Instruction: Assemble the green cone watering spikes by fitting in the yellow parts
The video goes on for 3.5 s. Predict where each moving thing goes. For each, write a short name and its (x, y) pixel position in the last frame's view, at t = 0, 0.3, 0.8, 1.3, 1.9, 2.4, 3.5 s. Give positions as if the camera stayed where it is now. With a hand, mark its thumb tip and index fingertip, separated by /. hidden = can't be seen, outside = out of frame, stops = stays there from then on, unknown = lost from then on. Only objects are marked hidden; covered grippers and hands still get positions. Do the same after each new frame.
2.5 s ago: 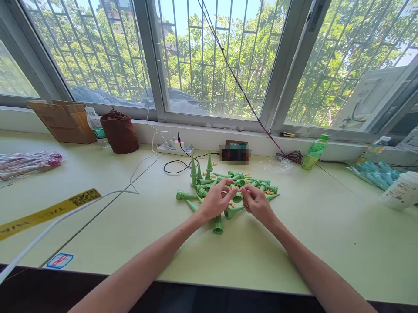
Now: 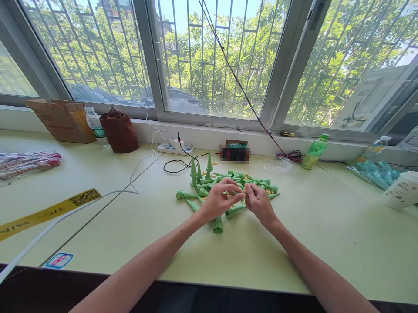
left hand: (246, 196)/(244, 197) (245, 198)/(246, 197) (242, 199)/(242, 190) (236, 196)/(242, 187) (236, 195)/(243, 188) (236, 187)/(239, 186) (240, 199)/(243, 183)

